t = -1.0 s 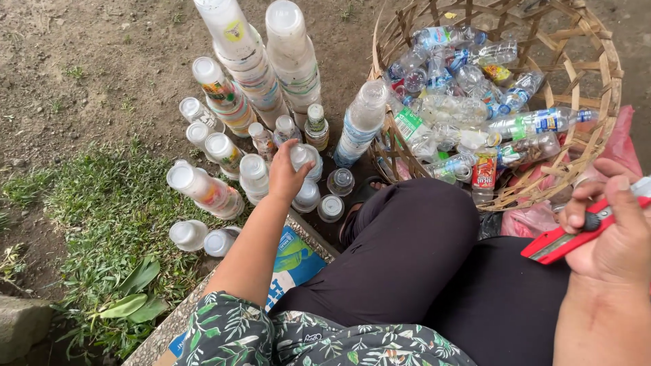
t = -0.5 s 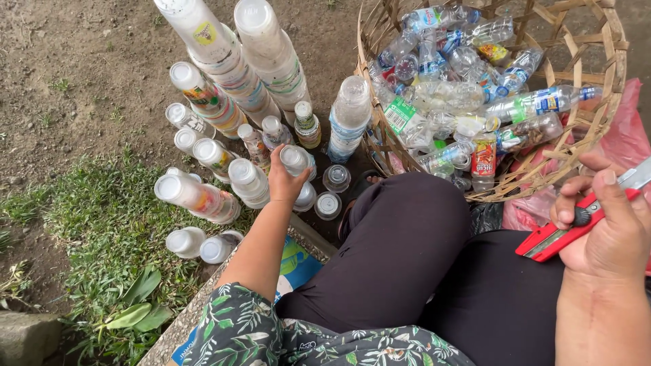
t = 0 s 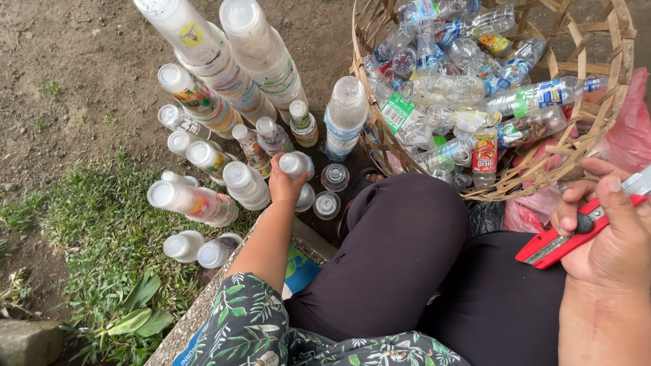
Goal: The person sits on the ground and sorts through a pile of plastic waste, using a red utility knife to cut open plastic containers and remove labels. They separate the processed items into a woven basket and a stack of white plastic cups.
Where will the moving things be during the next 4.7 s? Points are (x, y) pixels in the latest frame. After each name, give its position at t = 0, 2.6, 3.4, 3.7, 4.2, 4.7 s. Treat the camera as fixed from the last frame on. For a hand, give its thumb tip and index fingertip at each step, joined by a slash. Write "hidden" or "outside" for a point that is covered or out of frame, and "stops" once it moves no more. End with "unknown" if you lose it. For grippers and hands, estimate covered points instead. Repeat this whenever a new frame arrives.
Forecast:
red utility knife: (584, 221) hidden outside outside outside outside
right hand: (611, 181)/(592, 162) outside outside outside outside outside

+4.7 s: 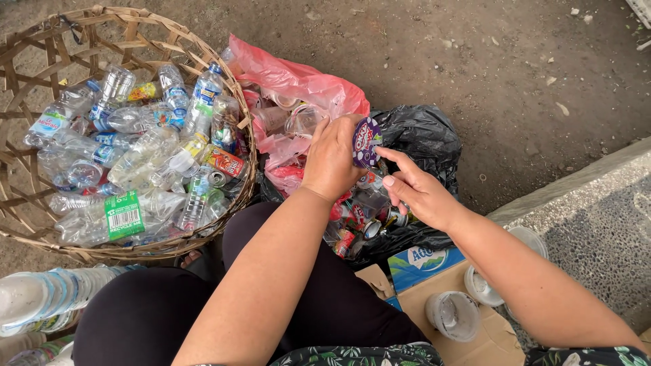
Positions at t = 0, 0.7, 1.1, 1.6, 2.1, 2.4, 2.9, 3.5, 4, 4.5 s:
red utility knife: (386, 181) (382, 178) hidden hidden hidden hidden hidden (385, 170) (392, 164) (398, 159)
plastic cup with purple lid: (361, 142) (363, 143) (365, 147) (362, 150) (362, 150) (359, 149) (359, 152) (359, 153) (359, 148) (362, 165)
left hand: (363, 172)/(360, 122) (359, 148)/(358, 123) (360, 163)/(357, 127) (355, 156)/(353, 133) (357, 159)/(350, 135) (368, 164)/(345, 140) (369, 173)/(346, 144) (369, 178)/(349, 144) (383, 169)/(358, 137) (373, 190)/(364, 159)
right hand: (388, 177)/(377, 154) (387, 175)/(376, 156) (389, 176)/(380, 157) (388, 178)/(377, 159) (387, 175)/(377, 155) (390, 171)/(377, 151) (389, 170)/(376, 153) (394, 170)/(377, 157) (400, 168)/(382, 156) (406, 166)/(389, 152)

